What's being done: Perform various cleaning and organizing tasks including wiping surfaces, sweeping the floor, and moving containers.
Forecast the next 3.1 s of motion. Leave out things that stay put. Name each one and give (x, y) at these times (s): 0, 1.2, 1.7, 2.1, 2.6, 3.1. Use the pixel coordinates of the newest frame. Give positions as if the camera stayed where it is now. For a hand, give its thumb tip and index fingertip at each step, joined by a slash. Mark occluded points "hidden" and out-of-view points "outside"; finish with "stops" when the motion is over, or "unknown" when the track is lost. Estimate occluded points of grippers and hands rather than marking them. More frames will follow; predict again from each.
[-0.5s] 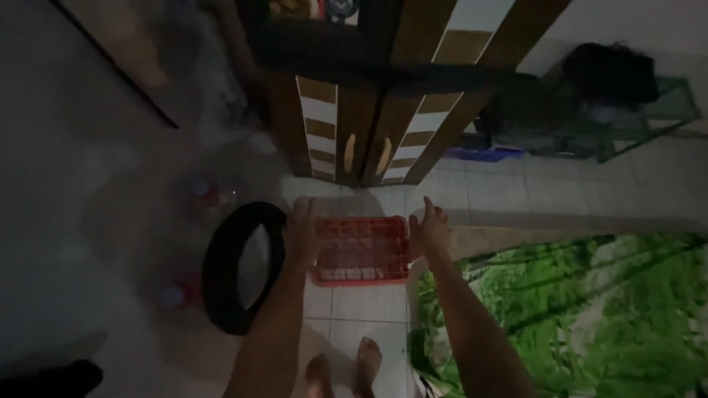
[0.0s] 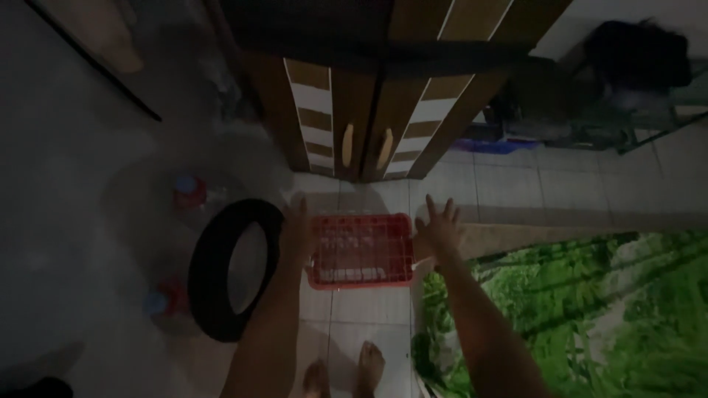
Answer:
red plastic basket rack: (362, 251) (363, 286) (364, 303) (367, 323) (385, 298) (398, 261)
left hand: (314, 217)/(304, 193) (311, 248)/(315, 235) (316, 233)/(319, 226) (329, 247)/(334, 234) (383, 204)/(391, 203) (424, 195)/(436, 193)
right hand: (417, 220)/(432, 194) (456, 279)/(460, 247) (459, 294)/(468, 273) (464, 318)/(486, 295) (501, 340)/(511, 330) (478, 358)/(511, 349)

